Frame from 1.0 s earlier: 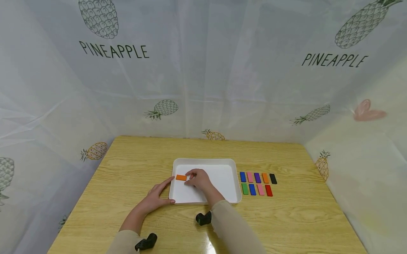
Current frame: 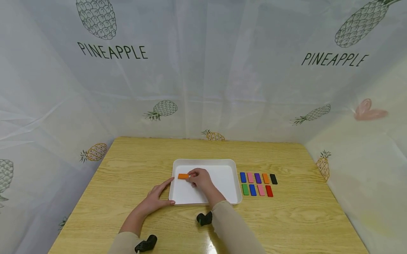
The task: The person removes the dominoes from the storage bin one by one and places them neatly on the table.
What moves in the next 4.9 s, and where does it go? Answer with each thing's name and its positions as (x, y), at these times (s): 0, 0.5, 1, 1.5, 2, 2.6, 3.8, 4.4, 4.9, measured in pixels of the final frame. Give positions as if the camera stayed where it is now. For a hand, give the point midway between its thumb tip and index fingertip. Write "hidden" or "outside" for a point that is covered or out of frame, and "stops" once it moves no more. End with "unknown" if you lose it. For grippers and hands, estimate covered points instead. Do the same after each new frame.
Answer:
orange domino: (184, 176) (187, 174) (186, 177) (188, 178) (192, 180) (200, 182) (229, 184) (247, 188) (249, 197)
right hand: (187, 180) (190, 177) (190, 177) (190, 176) (194, 178) (201, 181) (229, 188) (247, 190) (253, 196)

